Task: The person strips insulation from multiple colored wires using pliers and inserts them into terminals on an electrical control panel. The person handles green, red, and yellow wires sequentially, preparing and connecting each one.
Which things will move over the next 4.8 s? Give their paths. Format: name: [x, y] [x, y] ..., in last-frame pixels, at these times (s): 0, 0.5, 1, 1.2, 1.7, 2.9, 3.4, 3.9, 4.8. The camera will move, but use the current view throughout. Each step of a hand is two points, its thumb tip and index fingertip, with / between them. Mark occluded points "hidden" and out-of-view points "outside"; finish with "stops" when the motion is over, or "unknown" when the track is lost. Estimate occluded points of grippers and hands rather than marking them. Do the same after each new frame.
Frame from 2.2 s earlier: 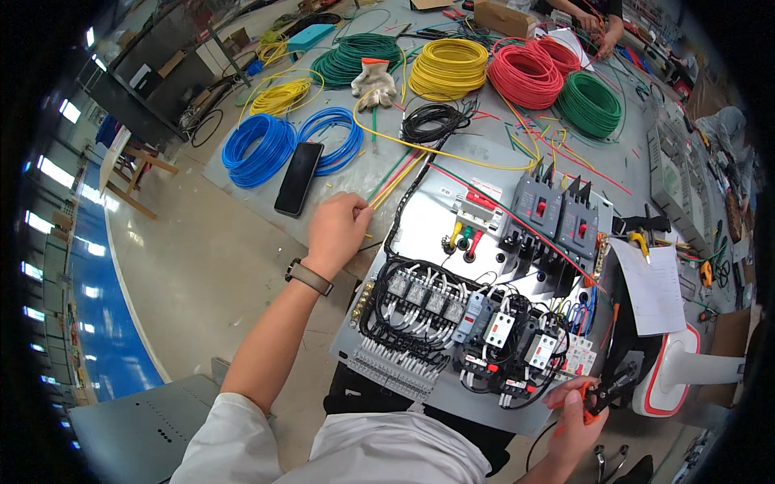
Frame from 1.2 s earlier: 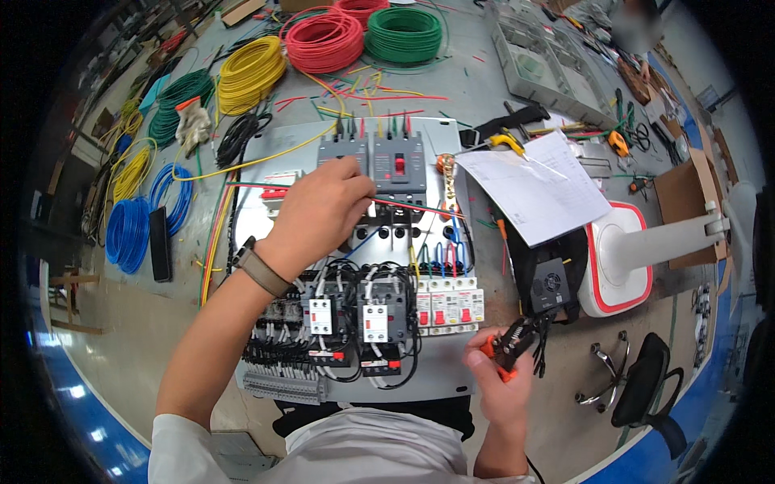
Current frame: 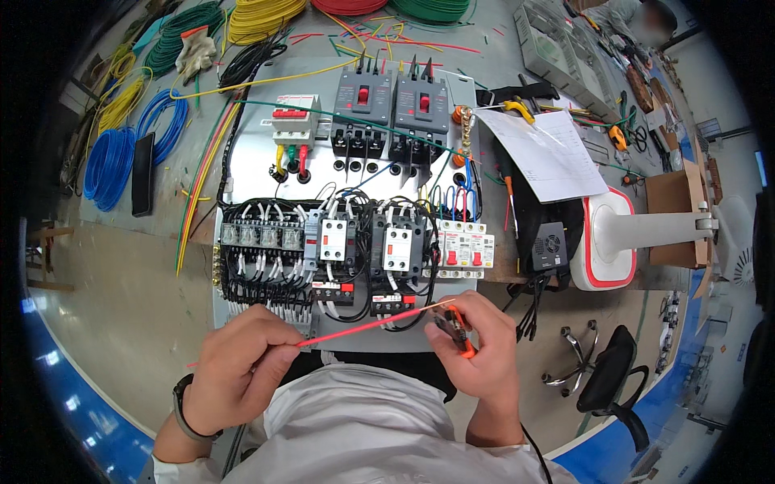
orange-handled pliers: [455, 328] [449, 330] [441, 344] [438, 342] [436, 341] [425, 378] [409, 389] [409, 380] [406, 386]
short red wire: [317, 340] [304, 345] [309, 356] [304, 346] [301, 343] [264, 323] [266, 340] [261, 357] [261, 368]
left hand: [292, 348]/[296, 343] [328, 363]/[321, 345] [394, 357]/[389, 348] [389, 345]/[380, 337] [381, 350]/[383, 340] [369, 388]/[365, 352] [350, 410]/[349, 387] [364, 418]/[366, 393] [365, 427]/[372, 401]
right hand: [432, 334]/[437, 310] [423, 330]/[434, 321] [420, 343]/[427, 326] [418, 341]/[425, 325] [418, 342]/[420, 324] [398, 380]/[396, 362] [393, 398]/[385, 379] [390, 399]/[382, 376] [385, 406]/[379, 387]

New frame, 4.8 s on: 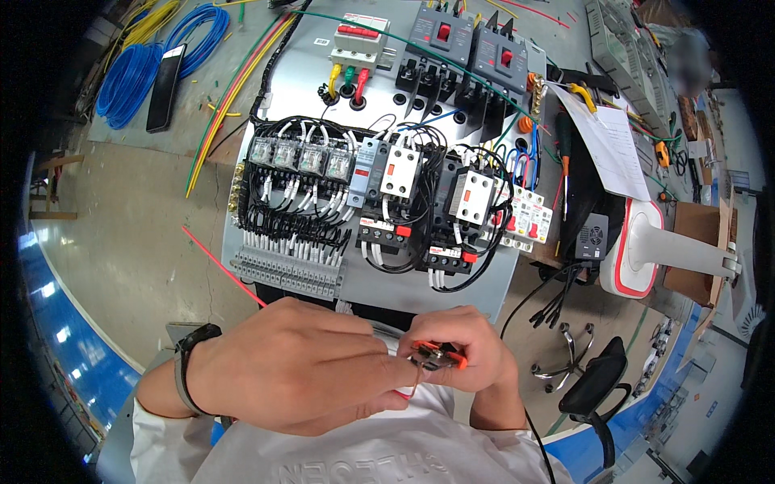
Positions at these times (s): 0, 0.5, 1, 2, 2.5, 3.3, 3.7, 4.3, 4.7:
orange-handled pliers: [435, 356] [453, 341] [457, 341] [469, 345] [463, 352] [458, 351] [460, 344] stops
short red wire: [286, 321] [322, 368] [327, 361] [338, 363] [338, 355] [330, 343] [330, 343] [333, 351] [333, 352]
left hand: [398, 402]/[415, 373] [425, 406]/[435, 375] [429, 399]/[436, 374] [441, 393]/[445, 374] [437, 391]/[444, 373] [430, 381]/[429, 364] [429, 377]/[430, 357] [424, 370]/[431, 352] [423, 358]/[437, 338]
right hand: [408, 375]/[405, 353] [425, 317]/[435, 313] [425, 330]/[430, 315] [434, 322]/[450, 326] [424, 341]/[441, 335] [420, 357]/[432, 335] [422, 325]/[439, 323] [424, 331]/[440, 310] [428, 333]/[441, 311]

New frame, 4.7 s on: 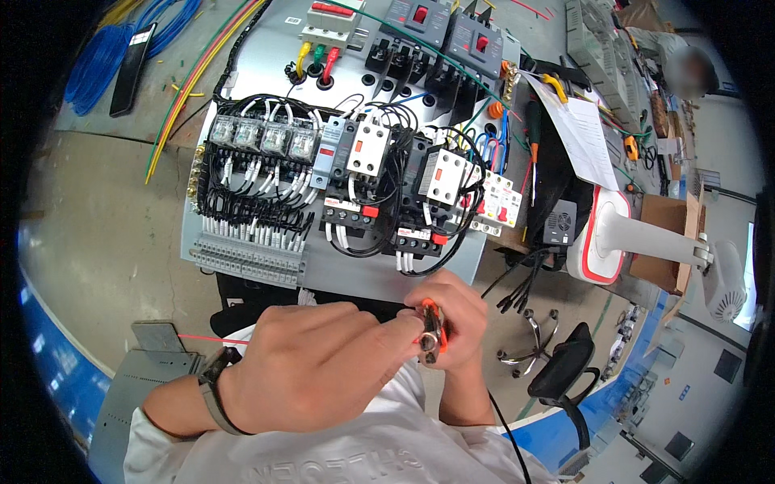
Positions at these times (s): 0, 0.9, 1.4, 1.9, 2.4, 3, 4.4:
orange-handled pliers: [431, 328] [445, 322] [441, 328] [437, 338] [436, 337] [481, 318] [458, 305]
short red wire: [300, 344] [308, 358] [294, 344] [288, 342] [288, 353] [293, 343] [187, 63]
left hand: [396, 346]/[410, 324] [401, 359]/[414, 337] [396, 363]/[404, 340] [394, 364]/[399, 345] [394, 364]/[397, 348] [362, 354]/[363, 331] [257, 31]/[250, 26]
right hand: [397, 319]/[410, 297] [407, 288]/[426, 287] [403, 350]/[410, 295] [397, 363]/[407, 299] [396, 344]/[406, 300] [441, 318]/[439, 293] [426, 317]/[423, 287]

